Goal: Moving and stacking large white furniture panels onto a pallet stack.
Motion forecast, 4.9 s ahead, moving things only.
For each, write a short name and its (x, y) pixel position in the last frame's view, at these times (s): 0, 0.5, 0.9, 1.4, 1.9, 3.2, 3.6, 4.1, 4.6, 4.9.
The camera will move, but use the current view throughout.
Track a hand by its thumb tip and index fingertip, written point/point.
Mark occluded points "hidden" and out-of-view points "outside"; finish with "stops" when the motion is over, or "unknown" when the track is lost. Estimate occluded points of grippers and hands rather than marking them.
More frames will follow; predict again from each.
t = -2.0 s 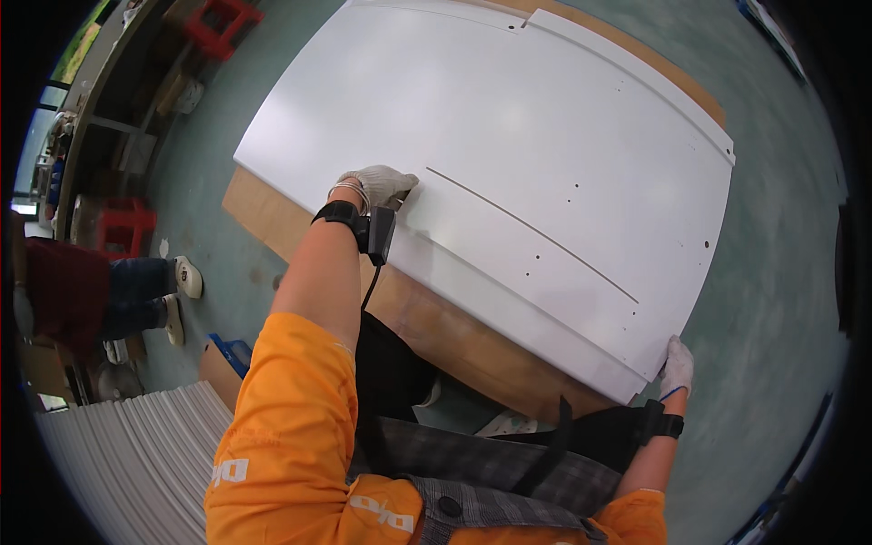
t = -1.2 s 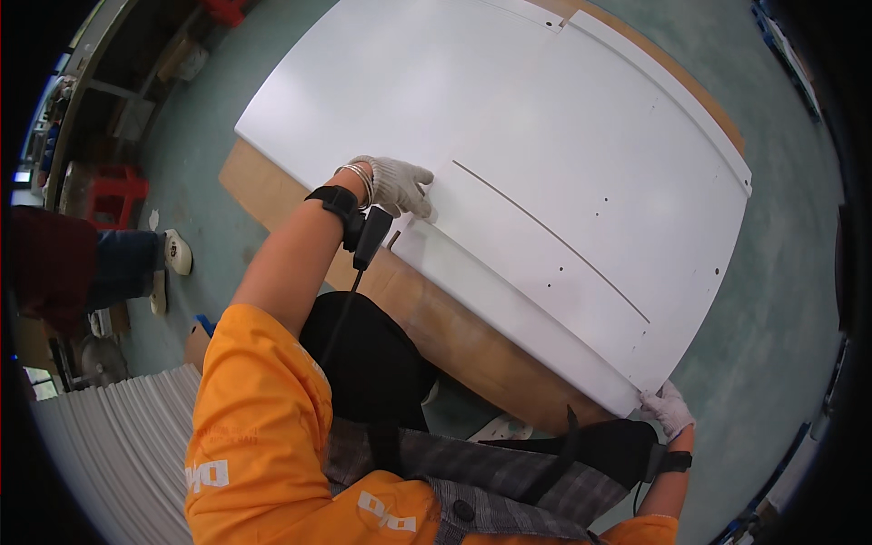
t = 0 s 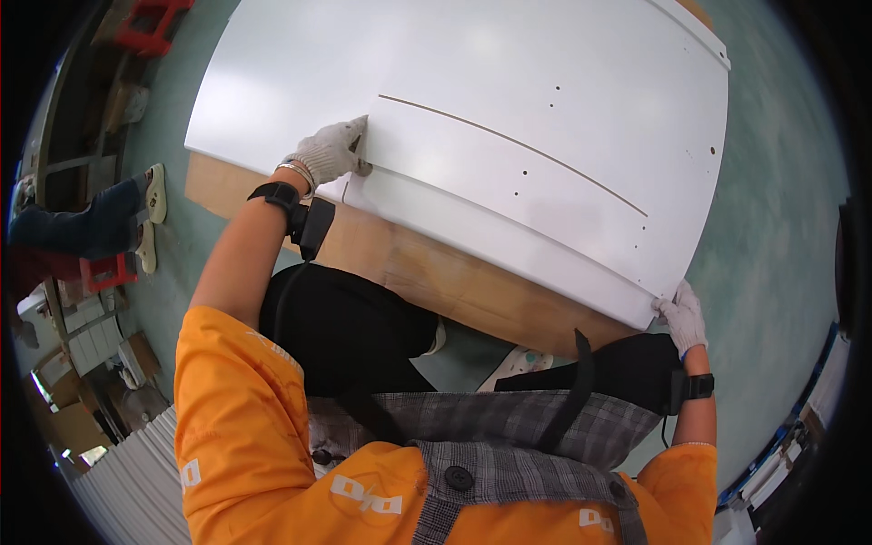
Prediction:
white panel with groove and drilled holes: (548, 104) (551, 101) (550, 100) (540, 93) (537, 88) (556, 92) (565, 87) (578, 81) (579, 87) (586, 72)
left hand: (367, 166)/(368, 123) (367, 159)/(363, 138) (374, 162)/(365, 138) (363, 129)/(355, 138) (357, 132)/(350, 139) (348, 145)/(337, 146) (353, 150)/(339, 154) (354, 150)/(339, 151) (352, 156)/(333, 154) (318, 133)/(302, 126)
right hand: (661, 302)/(666, 283) (660, 300)/(665, 283) (661, 296)/(667, 279) (673, 280)/(669, 274) (665, 283)/(659, 278) (661, 291)/(658, 294) (652, 297)/(657, 297) (652, 295)/(654, 297) (644, 301)/(647, 301) (688, 319)/(681, 313)

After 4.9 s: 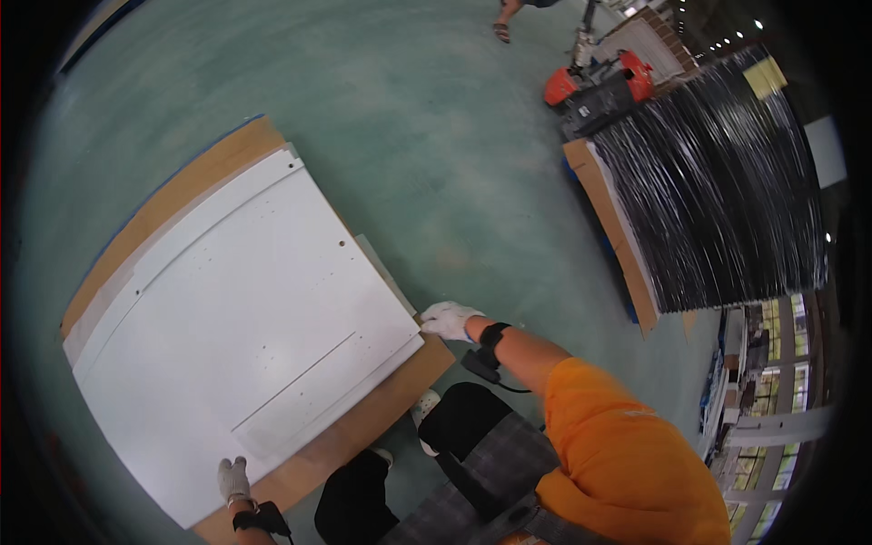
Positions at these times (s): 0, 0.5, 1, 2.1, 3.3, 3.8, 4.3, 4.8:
white panel with groove and drilled holes: (270, 302) (269, 290) (269, 290) (253, 292) (253, 286) (262, 290) stops
left hand: (240, 456)/(230, 459) (306, 448)/(310, 453) (385, 376)/(388, 393) (364, 343)/(378, 379) (366, 345)/(377, 381) (412, 315)/(431, 341) stops
right hand: (430, 328)/(432, 321) (552, 292)/(548, 291) (519, 178)/(520, 185) (253, 200)/(251, 186) (263, 198)/(256, 183) (298, 172)/(298, 160) (298, 170)/(303, 164) (299, 170)/(308, 162)

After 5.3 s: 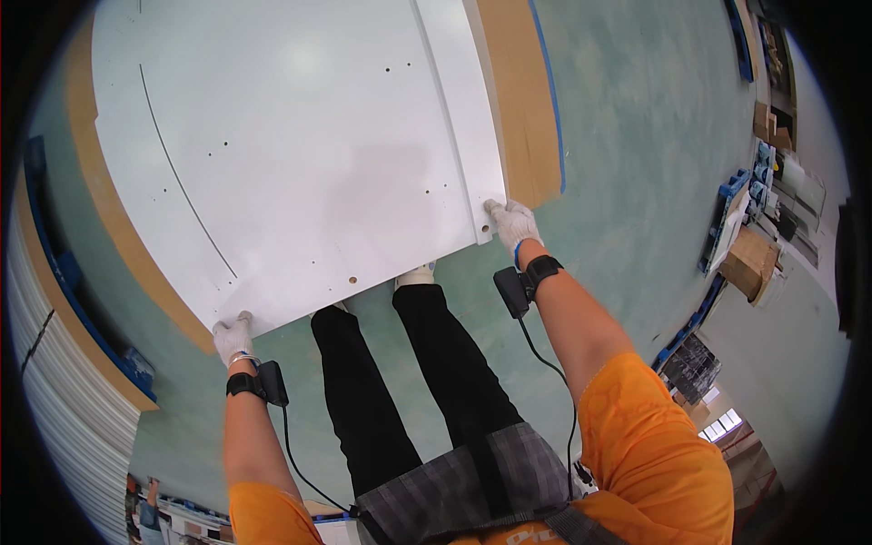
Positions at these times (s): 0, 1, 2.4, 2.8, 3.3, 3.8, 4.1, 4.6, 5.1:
white panel with groove and drilled holes: (289, 123) (408, 114) outside stops
left hand: (246, 313)/(223, 325) (338, 198)/(285, 187) (283, 113)/(270, 106) (263, 259)/(252, 236) (415, 271)/(378, 254) (532, 392)/(444, 344) (530, 359)/(440, 323) (461, 253)/(385, 239) (435, 194)/(369, 192)
right hand: (488, 201)/(499, 210) (470, 196)/(475, 188) (506, 455)/(492, 442) (468, 489)/(454, 478) (460, 498)/(448, 488) (449, 496)/(436, 488) (459, 496)/(443, 488) (469, 500)/(451, 488) (470, 498)/(451, 488)

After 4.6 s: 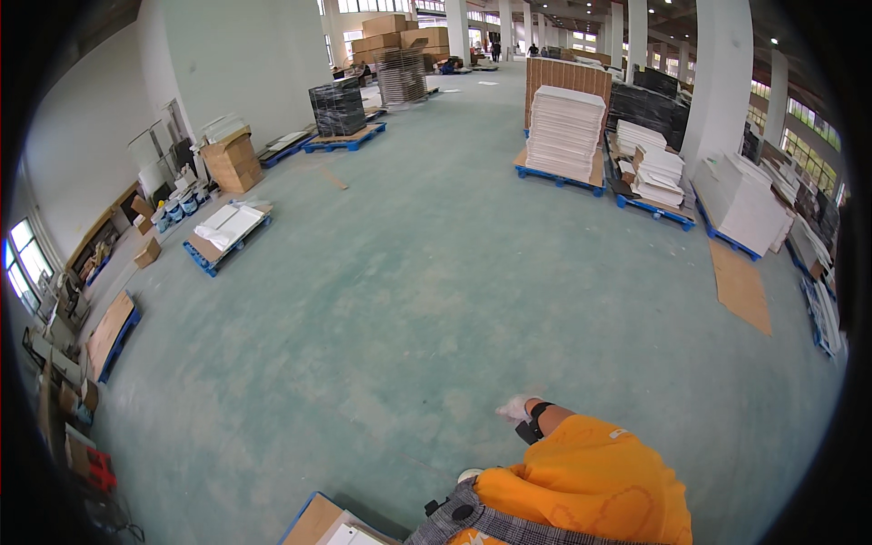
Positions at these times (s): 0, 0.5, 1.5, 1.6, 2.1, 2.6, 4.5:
right hand: (496, 412)/(508, 419) (493, 416)/(505, 423) (485, 418)/(498, 425) (485, 419)/(498, 426) (483, 420)/(496, 427) stops

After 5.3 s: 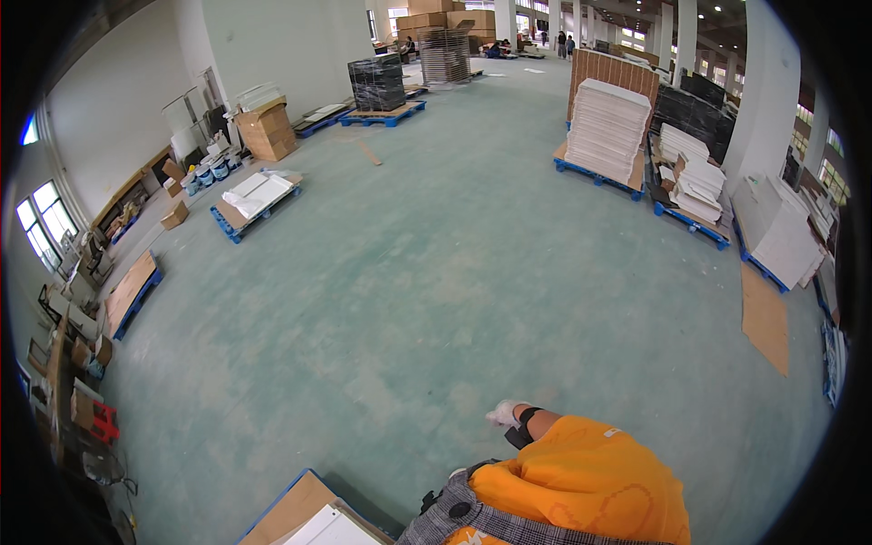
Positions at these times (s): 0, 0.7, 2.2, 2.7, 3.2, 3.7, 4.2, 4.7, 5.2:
left hand: outside outside outside (684, 538)/(682, 531) (741, 523)/(739, 517) unknown
right hand: (488, 417)/(497, 424) (481, 408)/(494, 413) outside outside unknown

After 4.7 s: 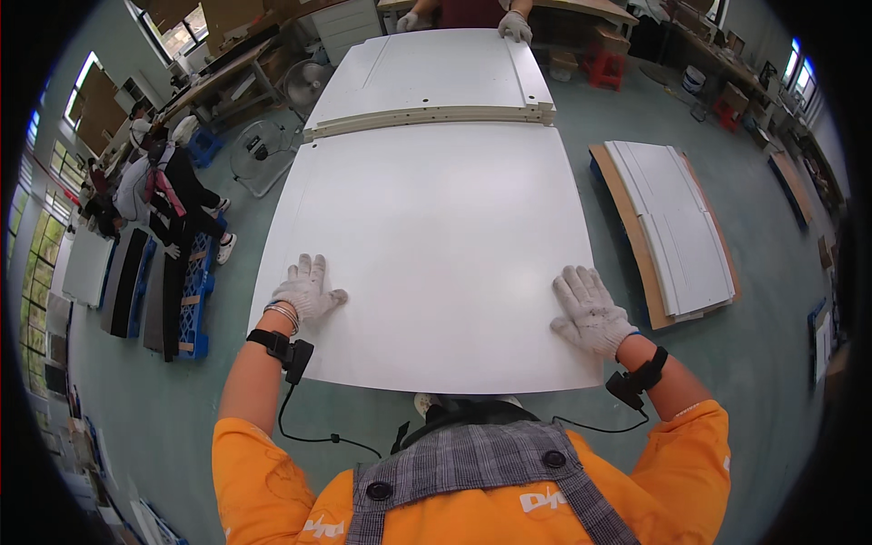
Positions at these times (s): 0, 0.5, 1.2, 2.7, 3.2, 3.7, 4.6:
large smooth white panel: (429, 245) (429, 245) (429, 245) (401, 257) (416, 255) (432, 254) (146, 196)
left hand: (345, 291)/(321, 254) (531, 254)/(528, 211) (380, 158)/(356, 145) (303, 369)/(289, 331) (357, 387)/(341, 342) (412, 408)/(390, 351) (97, 284)/(92, 266)

